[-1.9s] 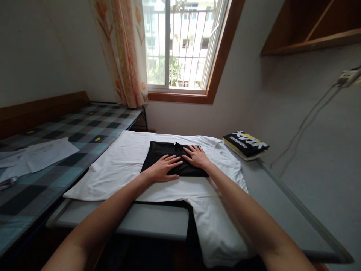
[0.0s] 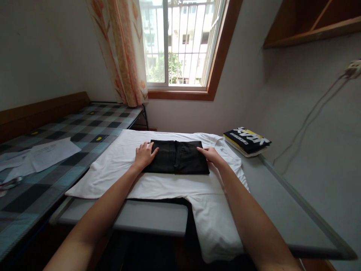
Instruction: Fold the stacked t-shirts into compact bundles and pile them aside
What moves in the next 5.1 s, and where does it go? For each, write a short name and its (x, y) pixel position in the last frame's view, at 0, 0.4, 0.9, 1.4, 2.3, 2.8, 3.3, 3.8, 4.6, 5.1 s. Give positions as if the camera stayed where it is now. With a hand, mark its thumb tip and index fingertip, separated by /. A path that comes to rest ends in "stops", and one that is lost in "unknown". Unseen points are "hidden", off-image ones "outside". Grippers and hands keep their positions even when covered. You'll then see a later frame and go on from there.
folded black t-shirt: (175, 157) (176, 157) (181, 154) (181, 155) (164, 155) stops
left hand: (158, 149)/(154, 145) (155, 149)/(149, 151) (157, 148)/(152, 145) (158, 149)/(154, 144) (153, 140)/(155, 146) (155, 147)/(152, 142) (158, 147)/(155, 143) (157, 147)/(156, 144) (154, 148)/(150, 151) (156, 147)/(153, 145)
right hand: (196, 148)/(198, 153) (198, 152)/(198, 149) (201, 148)/(202, 145) (203, 149)/(205, 147) (164, 147)/(162, 140) (165, 173)/(162, 153) (165, 172)/(160, 156) (164, 174)/(159, 159) (173, 154)/(168, 152) (177, 152)/(173, 151)

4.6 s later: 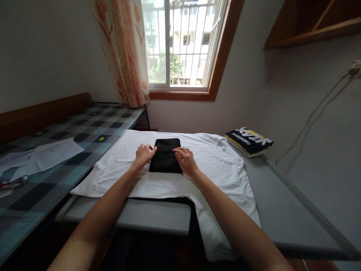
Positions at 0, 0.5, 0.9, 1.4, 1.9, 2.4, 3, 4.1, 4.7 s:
folded black t-shirt: (166, 155) (168, 154) (167, 154) (172, 125) (176, 149) stops
left hand: (156, 148)/(153, 151) (158, 147)/(155, 145) (159, 151)/(161, 144) (176, 132)/(187, 125) (177, 162)/(180, 156) (161, 158)/(167, 157) (159, 148)/(158, 149) (168, 157)/(170, 146) (171, 161)/(174, 153)
right hand: (176, 153)/(171, 151) (180, 152)/(176, 151) (182, 150)/(179, 149) (199, 143)/(198, 139) (193, 147)/(193, 146) (192, 151)/(193, 154) (191, 148)/(192, 148) (174, 155)/(175, 145) (174, 160)/(176, 148)

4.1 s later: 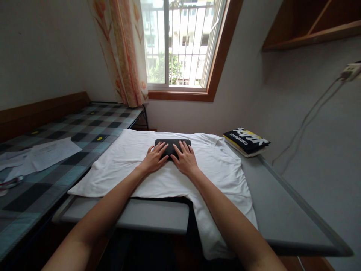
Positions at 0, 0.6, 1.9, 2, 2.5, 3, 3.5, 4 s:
folded black t-shirt: (173, 148) (173, 148) (221, 145) (237, 139) (247, 136) stops
white t-shirt: (171, 172) (171, 172) (171, 172) (171, 172) (171, 172) (171, 172) (174, 165) (174, 165)
left hand: (167, 157)/(169, 146) (169, 161)/(172, 153) (159, 148)/(161, 148) (159, 148)/(161, 149) (161, 152)/(163, 154) (163, 154)/(164, 156) (165, 161)/(161, 152) (167, 158)/(162, 149)
right hand: (172, 155)/(173, 145) (172, 160)/(174, 148) (221, 133)/(218, 131) (234, 126)/(234, 125) (241, 138)/(238, 137) (223, 143)/(224, 139) (204, 158)/(206, 152) (202, 158)/(206, 151)

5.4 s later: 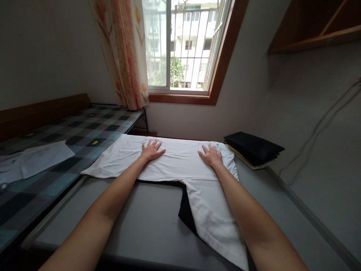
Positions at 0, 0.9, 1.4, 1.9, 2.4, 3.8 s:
left hand: (165, 151)/(163, 143) (146, 156)/(140, 149) (150, 159)/(149, 152) (150, 160)/(149, 152) unknown
right hand: (199, 151)/(203, 146) (211, 161)/(215, 157) stops

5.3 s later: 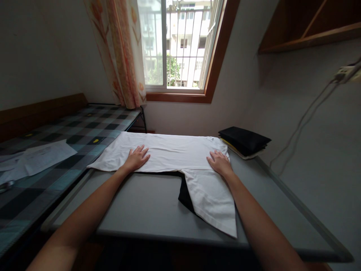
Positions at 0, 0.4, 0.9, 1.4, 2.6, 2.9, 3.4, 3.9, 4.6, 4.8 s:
right hand: (208, 157)/(210, 153) (208, 158)/(210, 153) (208, 157)/(210, 153) (208, 157)/(210, 153) (208, 158)/(210, 153) (214, 153)/(214, 151) (227, 157)/(229, 156) (227, 154)/(227, 152) (220, 160)/(215, 163) (220, 165)/(210, 161)

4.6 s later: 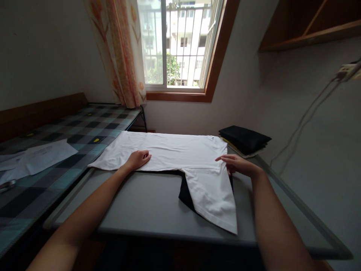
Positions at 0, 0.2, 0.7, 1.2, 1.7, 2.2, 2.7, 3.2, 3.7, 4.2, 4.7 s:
left hand: (151, 156)/(147, 160) (151, 156)/(147, 160) (151, 156)/(147, 160) (151, 156)/(147, 160) (151, 156)/(147, 160) (151, 156)/(147, 160) (175, 166)/(176, 162) (191, 155)/(191, 157) (183, 157)/(183, 142) (179, 151)/(180, 149) (182, 157)/(183, 151)
right hand: (220, 159)/(215, 162) (221, 164)/(210, 160) (213, 176)/(207, 175) (206, 169)/(205, 169) (208, 159)/(203, 155) (207, 152)/(208, 154) (206, 153)/(207, 155) (215, 147)/(216, 148) (217, 158)/(214, 154) (217, 160)/(209, 153) (215, 159)/(210, 149)

